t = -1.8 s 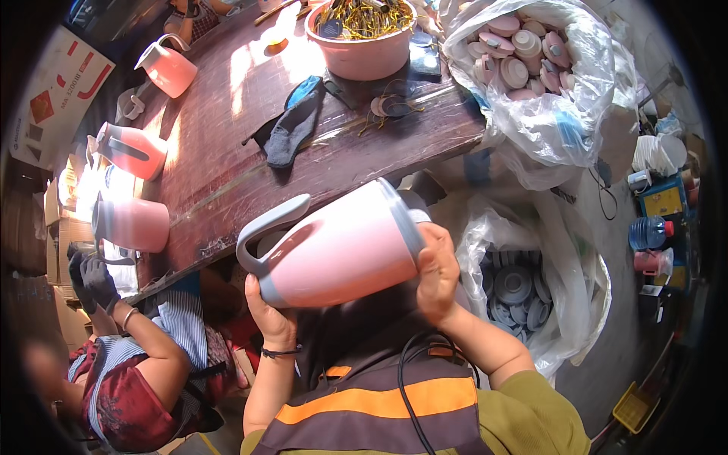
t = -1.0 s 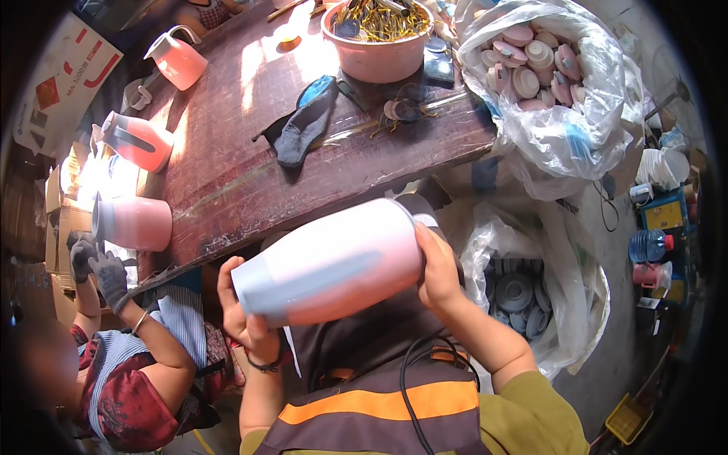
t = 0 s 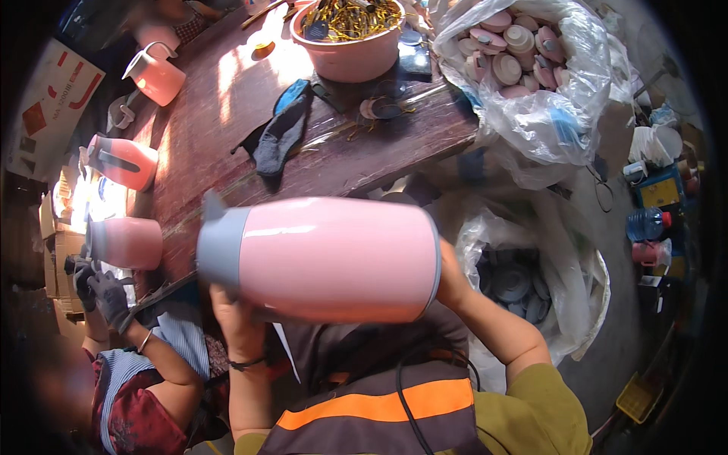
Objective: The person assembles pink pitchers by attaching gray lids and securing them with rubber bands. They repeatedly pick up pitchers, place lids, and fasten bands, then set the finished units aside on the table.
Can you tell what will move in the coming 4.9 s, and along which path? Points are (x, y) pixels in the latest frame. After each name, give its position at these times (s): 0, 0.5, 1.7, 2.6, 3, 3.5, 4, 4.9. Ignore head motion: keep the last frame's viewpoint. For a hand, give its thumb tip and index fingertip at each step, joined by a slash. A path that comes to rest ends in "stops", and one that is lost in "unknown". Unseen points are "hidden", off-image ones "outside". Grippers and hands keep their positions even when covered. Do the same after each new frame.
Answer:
pink pitcher with gray handle: (324, 259) (322, 288) (322, 310) (291, 327) (304, 341) (283, 284) (302, 278) (311, 282)
pink lid with gray lever: hidden hidden (376, 246) (358, 292) (363, 311) (293, 230) (278, 220) (288, 218)
round tag with gold band: hidden hidden hidden hidden hidden (378, 112) (386, 108) (336, 247)
left hand: (237, 290)/(228, 262) (264, 308)/(262, 290) (402, 330)/(390, 310) (317, 304)/(317, 286) (336, 316)/(329, 306) (310, 294)/(312, 280) (304, 265)/(320, 259) (320, 275)/(324, 264)
right hand: (408, 250)/(395, 240) (471, 54)/(487, 52) (371, 262)/(372, 216) (406, 328)/(379, 269) (390, 337)/(358, 278) (371, 121)/(381, 98) (396, 116)/(388, 103) (335, 254)/(336, 253)

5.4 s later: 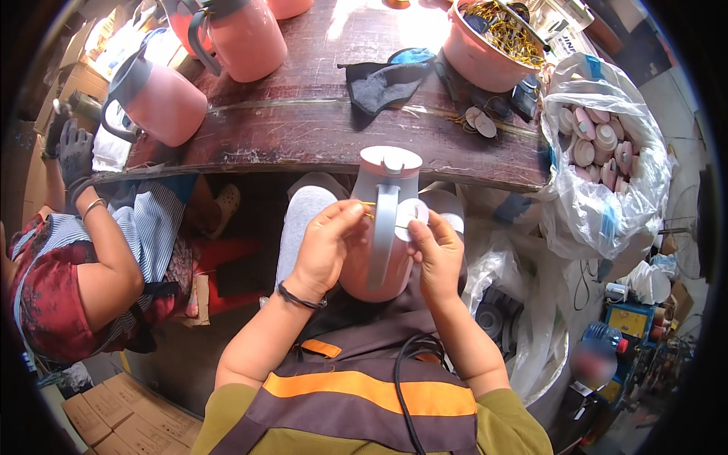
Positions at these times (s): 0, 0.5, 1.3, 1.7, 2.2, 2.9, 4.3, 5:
pink pitcher with gray handle: (381, 233) (381, 233) (369, 251) (380, 245) (376, 266) (303, 124) hidden outside
pink pitcher with gray handle: (247, 38) (247, 38) (247, 38) (247, 38) (247, 38) (234, 32) (431, 271) (411, 252)
pink lid with gray lever: (390, 158) (390, 158) (353, 172) (384, 169) (386, 193) (327, 83) hidden hidden
round tag with gold band: (411, 220) (395, 229) (363, 202) (380, 254) (349, 199) hidden hidden hidden
left hand: (354, 210)/(365, 209) (356, 247)/(379, 221) (361, 210)/(359, 192) (369, 254)/(358, 246) (343, 198)/(348, 193) (207, 41)/(191, 35) (399, 251)/(395, 225) (339, 206)/(354, 210)
right hand: (414, 222)/(414, 209) (407, 248)/(404, 232) (391, 247)/(401, 211) (418, 236)/(428, 206) (413, 259)/(422, 229) (362, 193)/(390, 150) (496, 310)/(502, 311) (483, 306)/(509, 286)

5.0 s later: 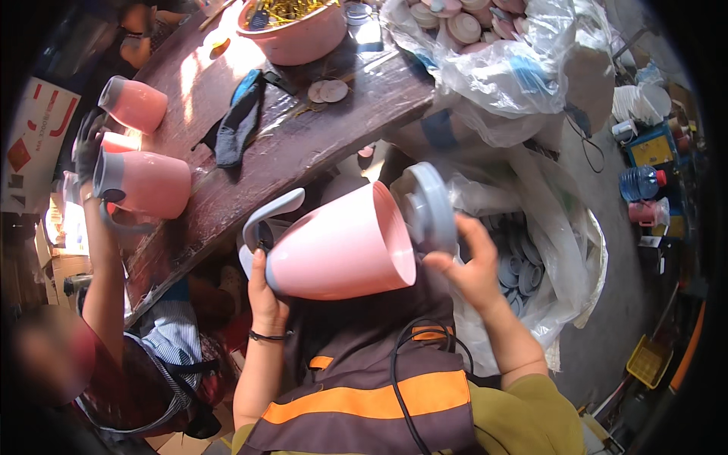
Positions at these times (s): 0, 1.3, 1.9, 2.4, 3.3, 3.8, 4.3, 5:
pink pitcher with gray handle: (339, 248) (270, 237) (277, 244) (268, 195) (264, 217) (260, 262) (250, 304) (248, 332)
gray round pitcher base: (429, 213) (333, 205) (391, 224) hidden hidden hidden hidden hidden
pink lid with gray lever: hidden hidden hidden hidden (410, 15) (235, 225) (224, 305) (233, 339)
left hand: (254, 251)/(274, 243) (212, 279)/(233, 252) (211, 276)/(208, 239) (221, 259)/(217, 239) (272, 269)/(267, 264) (305, 291)/(299, 280) (291, 250)/(284, 246) (304, 267)/(301, 257)
right hand: (429, 260)/(448, 223) (363, 224)/(337, 206) (371, 209)/(357, 202) (363, 215)/(353, 215) (442, 30)/(436, 33) (352, 240)/(339, 181) (341, 294)/(314, 264) (352, 344)/(315, 312)

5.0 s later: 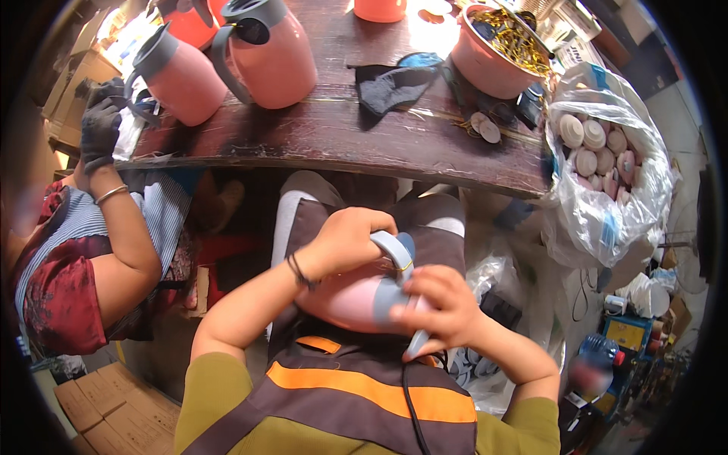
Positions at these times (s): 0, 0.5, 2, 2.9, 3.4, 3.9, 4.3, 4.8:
pink pitcher with gray handle: (355, 296) (303, 271) (214, 46) (204, 14) stops
pink pitcher with gray handle: (273, 55) (273, 55) (385, 246) (378, 284) (388, 242) (398, 244) (397, 240) (395, 233)
gray round pitcher base: hidden hidden hidden hidden hidden (477, 262) (471, 255) (477, 241)
pink lid with gray lever: (420, 313) (387, 219) (191, 10) outside stops
left hand: (388, 252)/(388, 241) (323, 275)/(313, 264) (282, 70)/(261, 58) (407, 253)/(374, 235) (314, 182)/(330, 192) (315, 209)/(337, 208) (308, 204)/(329, 203) (294, 217)/(316, 198)
right hand: (412, 347)/(399, 303) (440, 175)/(414, 158) (449, 314)/(429, 295) (451, 348)/(459, 341) (473, 326)/(473, 328) (457, 314)/(472, 309) (464, 293)/(472, 288) (471, 277)/(470, 271)

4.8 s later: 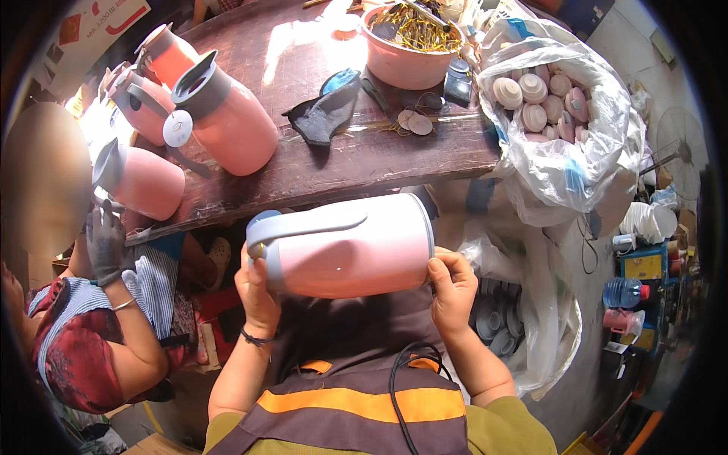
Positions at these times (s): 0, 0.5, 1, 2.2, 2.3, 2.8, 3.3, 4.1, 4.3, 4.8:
pink pitcher with gray handle: (345, 248) (348, 263) (365, 236) (360, 271) (362, 272) (346, 294) (340, 282) (333, 326) (337, 318) (236, 237)
gray round pitcher base: (427, 233) (437, 265) (458, 270) hidden hidden hidden hidden hidden hidden hidden
pink lid with gray lever: hidden hidden hidden (528, 131) (475, 172) (389, 274) (388, 259) (360, 339) (369, 277) (156, 171)
left hand: (251, 257)/(271, 236) (262, 260)/(281, 233) (231, 230)/(272, 200) (349, 261)/(335, 251) (360, 265)/(346, 254) (359, 292)/(352, 272) (336, 286)/(335, 273) (342, 301)/(343, 291) (342, 290)/(326, 282) (159, 255)/(166, 255)
right hand: (430, 269)/(428, 263) (420, 267)/(416, 241) (407, 282)/(440, 259) (535, 135)/(537, 123) (492, 182)/(489, 166) (401, 298)/(383, 274) (419, 304)/(401, 246) (410, 394)/(373, 361) (381, 302)/(363, 257) (328, 181)/(318, 174)

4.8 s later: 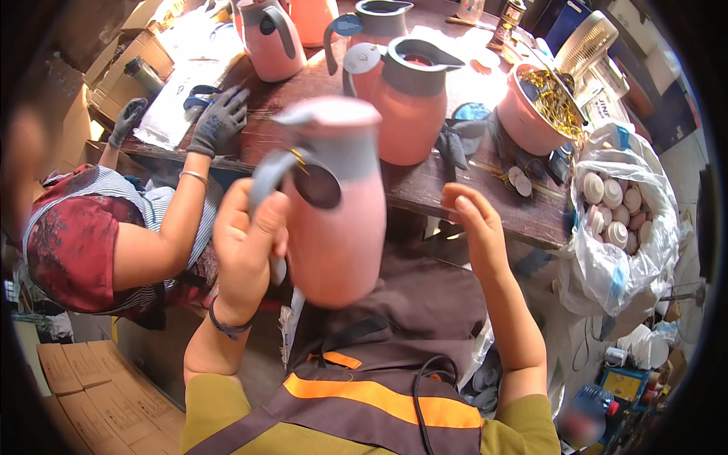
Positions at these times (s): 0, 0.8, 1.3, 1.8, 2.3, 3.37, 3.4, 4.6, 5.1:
pink pitcher with gray handle: (332, 210) (245, 98) stops
pink pitcher with gray handle: (411, 105) (417, 108) (442, 152) (416, 174) (376, 225) (461, 243) (460, 242) (441, 272) (416, 282)
gray round pitcher base: hidden hidden hidden (483, 329) (486, 314) (517, 277) (517, 279) hidden hidden
pink lid with gray lever: (330, 113) hidden hidden (239, 51) stops
pink lid with gray lever: hidden hidden hidden hidden hidden hidden hidden (500, 260) (484, 292)
left hand: (284, 202)/(284, 203) (381, 57)/(378, 29) (428, 114)/(404, 98) (350, 69)/(358, 86) (292, 189)/(323, 187) (388, 242)/(407, 242) (394, 247)/(404, 240) (433, 287)/(445, 267) (426, 301)/(433, 281)
right hand: (456, 204)/(444, 192) (502, 356)/(499, 355) (468, 377)/(484, 368) (497, 342)/(496, 329) (487, 326)/(490, 316) (500, 303)/(507, 286) (497, 304)/(505, 286) (519, 261)/(508, 235) (460, 307)/(483, 264)

